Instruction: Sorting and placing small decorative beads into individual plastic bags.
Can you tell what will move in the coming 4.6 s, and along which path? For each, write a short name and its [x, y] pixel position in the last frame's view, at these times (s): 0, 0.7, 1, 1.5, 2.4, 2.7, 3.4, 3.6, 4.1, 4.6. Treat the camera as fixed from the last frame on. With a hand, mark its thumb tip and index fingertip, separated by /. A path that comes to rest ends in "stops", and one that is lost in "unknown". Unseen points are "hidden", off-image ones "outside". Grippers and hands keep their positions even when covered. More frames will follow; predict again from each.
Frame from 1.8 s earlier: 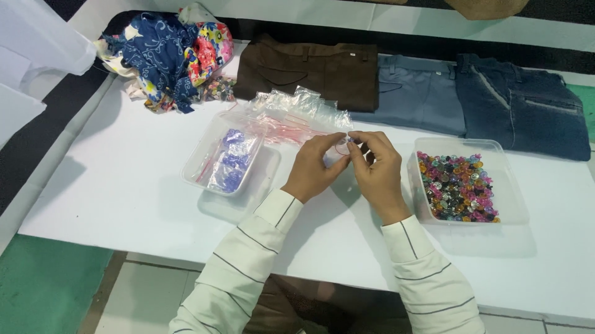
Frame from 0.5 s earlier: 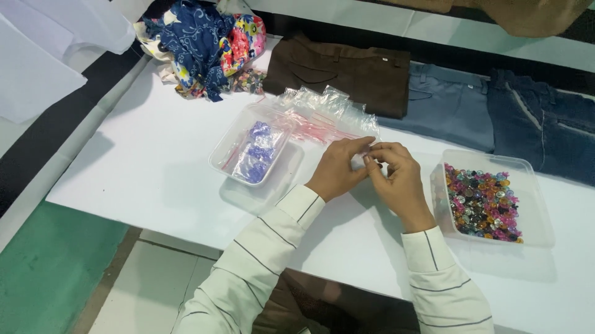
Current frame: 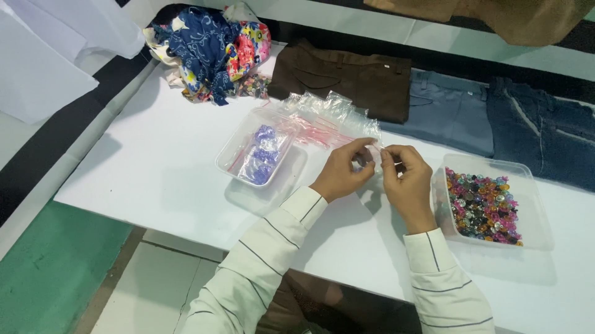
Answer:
small clear zip bag of purple beads: [374, 161] [368, 155] [341, 142] [276, 119] [270, 123] [272, 125] [272, 141] stops
left hand: [376, 167]/[374, 143] [365, 154]/[360, 151] [327, 135]/[324, 116] [262, 114]/[257, 113] [261, 119]/[251, 119] [262, 121]/[251, 124] [343, 141]/[333, 142] [405, 166]/[398, 166] [478, 188]/[488, 190] [463, 181]/[480, 185]
right hand: [384, 152]/[382, 154] [367, 157]/[370, 141] [348, 154]/[350, 135] [285, 119]/[283, 113] [271, 130]/[281, 130] [277, 139]/[279, 125] [353, 177]/[350, 176] [375, 189]/[376, 187] [487, 209]/[493, 255] [489, 202]/[466, 214]

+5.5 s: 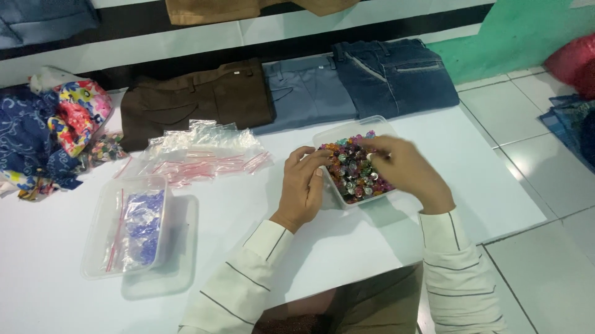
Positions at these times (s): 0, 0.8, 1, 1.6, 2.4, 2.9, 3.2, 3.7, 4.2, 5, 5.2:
round purple bead: hidden hidden hidden hidden [332, 148] [324, 150] [304, 166] [259, 186] [236, 198] [242, 197] [245, 198]
round purple bead: hidden hidden hidden hidden [339, 145] [334, 145] [330, 146] [269, 181] [250, 190] [251, 195] [256, 198]
left hand: [317, 169]/[332, 165] [339, 174]/[336, 169] [334, 176]/[336, 176] [331, 151]/[334, 145] [330, 151]/[334, 144] [325, 153]/[328, 146] [305, 169]/[305, 165] [261, 194]/[257, 186] [236, 203]/[237, 195] [242, 205]/[240, 194] [242, 204]/[240, 195]
right hand: [374, 157]/[362, 142] [376, 150]/[368, 143] [374, 151]/[368, 145] [349, 168]/[347, 162] [347, 155]/[338, 141] [336, 145]/[332, 142] [330, 151]/[326, 143] [271, 188]/[264, 182] [245, 200]/[243, 184] [253, 202]/[250, 191] [262, 205]/[258, 192]

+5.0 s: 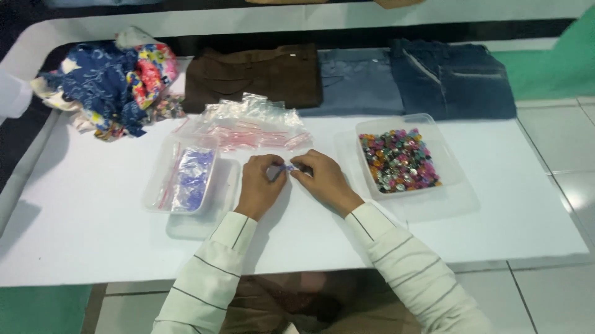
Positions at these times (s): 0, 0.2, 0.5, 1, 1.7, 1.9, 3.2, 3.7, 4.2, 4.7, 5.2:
left hand: [282, 175]/[282, 165] [282, 175]/[282, 166] [285, 178]/[286, 169] [341, 176]/[348, 168] [370, 158]/[376, 153] [373, 158]/[379, 153] [400, 152]/[409, 148] [394, 154]/[400, 157] [378, 154]/[396, 145] [370, 162]/[375, 161] [381, 152]/[383, 150]
right hand: [294, 174]/[292, 164] [301, 178]/[299, 166] [308, 184]/[305, 175] [391, 161]/[390, 148] [411, 169]/[399, 163] [405, 171]/[393, 165] [451, 154]/[448, 128] [436, 153]/[427, 137] [409, 170]/[400, 154] [408, 167]/[402, 162] [418, 163]/[411, 152]

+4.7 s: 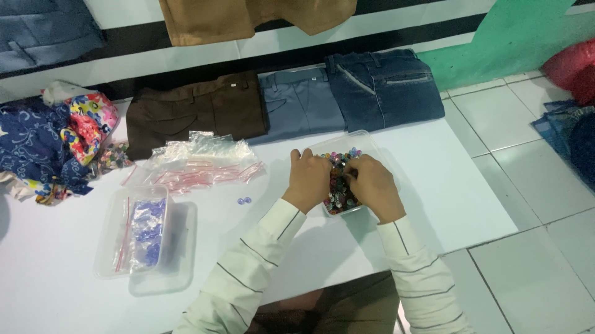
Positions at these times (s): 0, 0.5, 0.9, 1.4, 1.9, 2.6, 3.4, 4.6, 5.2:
round purple bead: hidden hidden hidden hidden hidden [335, 157] [266, 182] [231, 207] [232, 207]
round purple bead: hidden hidden hidden hidden hidden [341, 155] [272, 179] [238, 204] [238, 204]
left hand: [317, 177]/[322, 174] [327, 164]/[329, 162] [328, 161]/[330, 159] [333, 161]/[334, 160] [332, 166]/[336, 158] [332, 161]/[337, 152] [268, 187]/[268, 179] [232, 214]/[229, 200] [234, 213]/[229, 198]
right hand: [351, 177]/[346, 173] [358, 172]/[352, 161] [361, 173]/[355, 161] [362, 172]/[356, 159] [358, 169]/[349, 157] [347, 163]/[342, 156] [273, 183]/[269, 179] [241, 212]/[239, 201] [244, 211]/[243, 201]

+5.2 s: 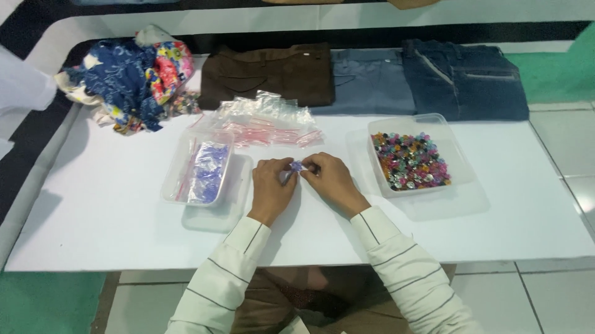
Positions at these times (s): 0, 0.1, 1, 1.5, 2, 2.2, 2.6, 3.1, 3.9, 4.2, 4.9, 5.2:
left hand: [295, 174]/[292, 161] [295, 173]/[293, 159] [379, 166]/[399, 163] [377, 158]/[390, 153] [376, 159]/[389, 155] [377, 159]/[388, 155] [377, 158]/[390, 155] [384, 155]/[391, 154] [401, 147]/[401, 151] [390, 143]/[394, 143] [401, 154]/[407, 148] [410, 154]/[415, 142]
right hand: [305, 175]/[305, 166] [306, 175]/[306, 166] [424, 171]/[417, 180] [402, 170]/[410, 194] [422, 149]/[414, 142] [438, 146]/[425, 133] [424, 168]/[409, 156] [423, 155]/[412, 145] [440, 138]/[431, 129] [435, 140]/[427, 132] [424, 152]/[420, 139] [419, 151]/[417, 134]

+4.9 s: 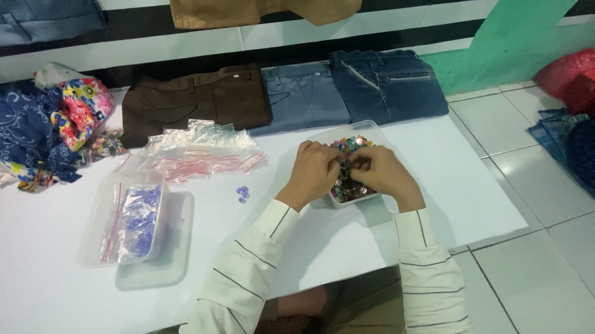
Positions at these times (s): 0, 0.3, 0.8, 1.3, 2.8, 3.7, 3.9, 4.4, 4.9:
round purple bead: [243, 200] [243, 200] [243, 200] [243, 200] [243, 200] [243, 200] [243, 200] [234, 202] [228, 204]
round purple bead: [245, 195] [245, 195] [245, 195] [245, 195] [245, 195] [245, 195] [245, 195] [239, 198] [232, 202]
round purple bead: hidden [344, 160] [339, 153] [337, 154] [246, 198] [232, 208] stops
round purple bead: hidden hidden hidden hidden [251, 195] [237, 207] stops
left hand: [336, 168]/[341, 162] [344, 167]/[347, 155] [337, 157]/[341, 147] [334, 159]/[339, 150] [247, 202]/[247, 195] [231, 215]/[231, 210] [223, 213]/[224, 201] [226, 205]/[231, 199] [222, 214]/[221, 188]
right hand: [357, 163]/[352, 150] [352, 163]/[348, 146] [352, 167]/[340, 153] [351, 164]/[342, 157] [256, 198]/[248, 195] [241, 213]/[240, 208] [244, 203]/[240, 200] [242, 201]/[237, 197] [241, 221]/[235, 188]

